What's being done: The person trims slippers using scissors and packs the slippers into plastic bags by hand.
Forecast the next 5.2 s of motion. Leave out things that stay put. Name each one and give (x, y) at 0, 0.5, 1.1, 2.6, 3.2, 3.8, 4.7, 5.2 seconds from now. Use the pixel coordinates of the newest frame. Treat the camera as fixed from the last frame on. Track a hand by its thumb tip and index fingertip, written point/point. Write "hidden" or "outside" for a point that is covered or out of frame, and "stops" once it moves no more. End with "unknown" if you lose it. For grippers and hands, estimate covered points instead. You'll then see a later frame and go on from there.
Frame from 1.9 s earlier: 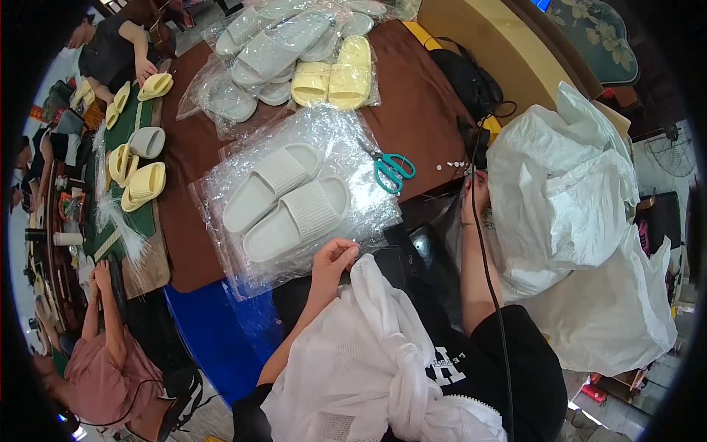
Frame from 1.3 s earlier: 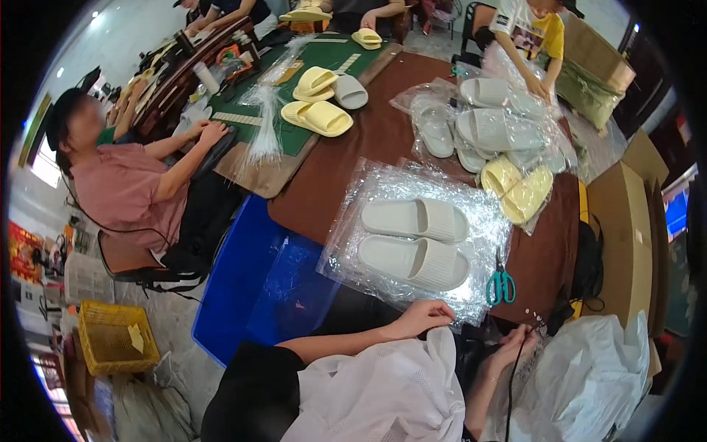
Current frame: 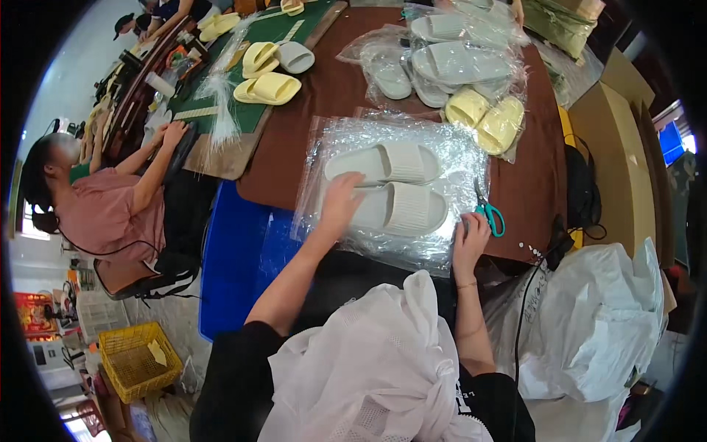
light grey slipper: (383, 162) (384, 153) (368, 227) (272, 190) (245, 133) stops
light grey slipper: (391, 209) (400, 199) (436, 223) (269, 132) (234, 120) stops
teal-handled scissors: (488, 212) (488, 212) (488, 212) (488, 212) (488, 212) (478, 205) (519, 204) (519, 204)
stack of clear plastic bags: (389, 193) (389, 193) (389, 193) (389, 193) (384, 184) (392, 188) (401, 189) (402, 187)
left hand: (362, 196)/(361, 177) (384, 181)/(385, 171) (324, 199)/(341, 192) (260, 210)/(262, 192) (356, 205)/(356, 174) (332, 236)/(333, 213) (414, 241)/(426, 216) (399, 213)/(409, 205)
right hand: (463, 225)/(468, 218) (464, 217)/(467, 208) (467, 210)/(467, 196) (439, 183)/(439, 171) (411, 216)/(423, 191) (476, 213)/(486, 202) (482, 237)/(484, 233) (446, 247)/(447, 253)

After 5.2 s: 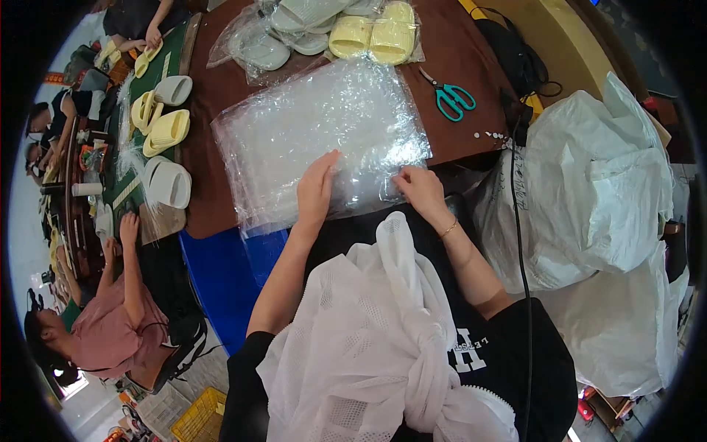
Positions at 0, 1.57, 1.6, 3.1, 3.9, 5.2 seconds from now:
pale yellow slipper: (393, 33) (393, 33) (393, 33) (390, 25) (447, 12) (309, 116)
pale yellow slipper: (351, 36) (351, 36) (351, 36) (347, 37) (415, 43) (331, 152)
clear plastic bag: (374, 35) (374, 35) (374, 35) (369, 31) (430, 27) (314, 134)
left hand: (331, 170)/(336, 156) (343, 175)/(315, 138) (315, 171)/(284, 145) (333, 171)/(320, 141) (332, 151)/(313, 124) (244, 194)/(239, 185)
right hand: (397, 176)/(404, 181) (426, 120)/(433, 108) (427, 117)/(433, 105) (389, 39)/(393, 23) outside (365, 109)/(363, 85)

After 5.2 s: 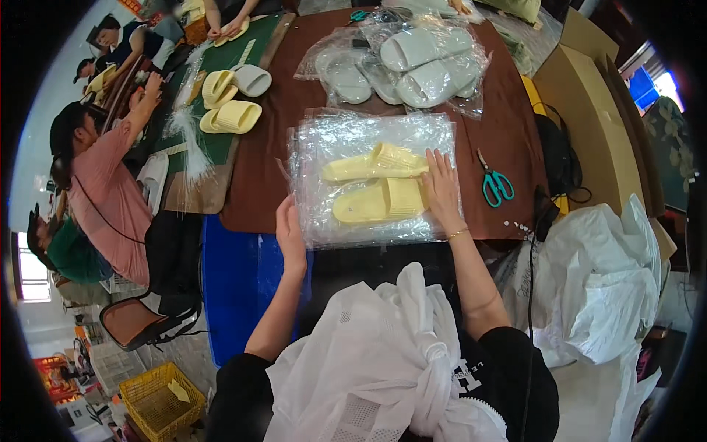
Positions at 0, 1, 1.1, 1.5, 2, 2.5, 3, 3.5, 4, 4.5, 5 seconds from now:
pale yellow slipper: (376, 164) (386, 160) (384, 159) (388, 161) (280, 145) (318, 147) (337, 163) (344, 153) (347, 163) (341, 160) (355, 157)
pale yellow slipper: (382, 201) (391, 197) (391, 196) (393, 197) (309, 175) (330, 200) (340, 208) (362, 206) (366, 202) (361, 199) (352, 200)
left hand: (296, 211)/(292, 200) (356, 159)/(372, 158) (351, 158)/(369, 158) (382, 180)/(382, 162) (272, 170)/(267, 161) (323, 175)/(311, 158) (341, 186)/(334, 173) (353, 181)/(340, 165) (333, 190)/(328, 178) (362, 213)/(353, 205) (357, 215)/(353, 211)
right hand: (424, 175)/(429, 152) (429, 184)/(440, 163) (431, 184)/(441, 163) (427, 186)/(439, 166) (421, 183)/(438, 163) (439, 171)/(448, 161) (443, 131)/(453, 138) (429, 170)/(436, 151) (382, 159)/(387, 145) (370, 164)/(379, 147) (420, 167)/(420, 156)

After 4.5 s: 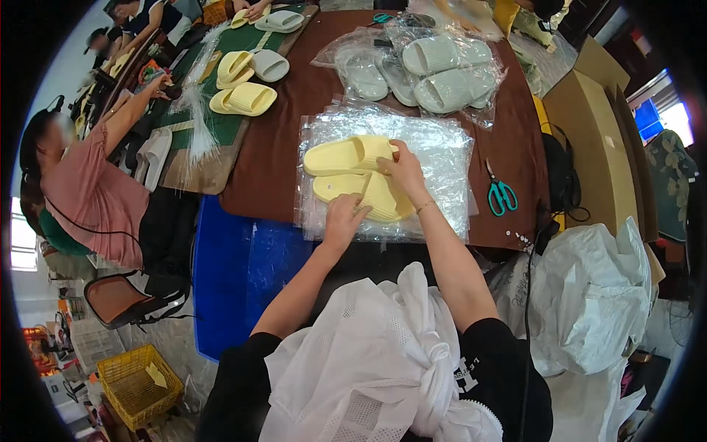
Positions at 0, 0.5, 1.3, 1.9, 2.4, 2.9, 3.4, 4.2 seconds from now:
pale yellow slipper: (368, 194) (359, 195) (371, 194) (371, 194) (364, 191) (351, 197) (357, 198) (362, 199)
left hand: (369, 208)/(361, 200) (364, 210)/(359, 206) (320, 203)/(312, 196) (317, 206)/(309, 197) (311, 202)/(302, 196) (306, 202)/(298, 199) (308, 204)/(300, 200) (354, 165)/(349, 161)
right hand: (382, 161)/(391, 146) (430, 169)/(431, 159) (329, 200)/(328, 195) (327, 204)/(327, 198) (318, 192)/(321, 185) (527, 255)/(522, 257) (506, 240)/(506, 245) (490, 200)/(499, 185)

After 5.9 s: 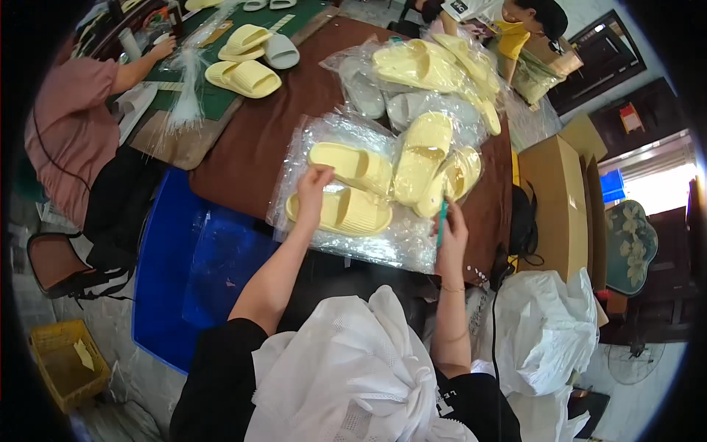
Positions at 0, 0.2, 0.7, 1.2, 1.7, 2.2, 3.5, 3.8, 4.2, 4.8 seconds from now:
teal-handled scissors: (443, 218) (472, 231) (463, 236) (467, 241) stops
pale yellow slipper: (351, 167) (351, 167) (351, 167) (356, 168) (317, 139) (216, 116) (376, 230) (349, 253) (349, 244) (210, 134)
pale yellow slipper: (341, 210) (341, 210) (341, 210) (344, 211) (305, 188) (200, 148) (397, 241) (368, 264) (367, 255) (199, 131)
left hand: (332, 173)/(334, 172) (302, 156)/(305, 155) (447, 308)/(460, 299) (357, 184)/(353, 178) (323, 157)/(322, 159) (218, 121)/(213, 126) (367, 322)/(375, 310) (358, 327)/(358, 319) (352, 320)/(355, 310) (218, 130)/(212, 124)
right hand: (434, 215)/(438, 197) (471, 232)/(481, 224) (472, 230)/(477, 227) (408, 239)/(418, 220) (405, 239)/(413, 218) (404, 240)/(411, 220) (394, 180)/(385, 172) (362, 201)/(352, 205) (376, 189)/(363, 185) (443, 234)/(437, 230)

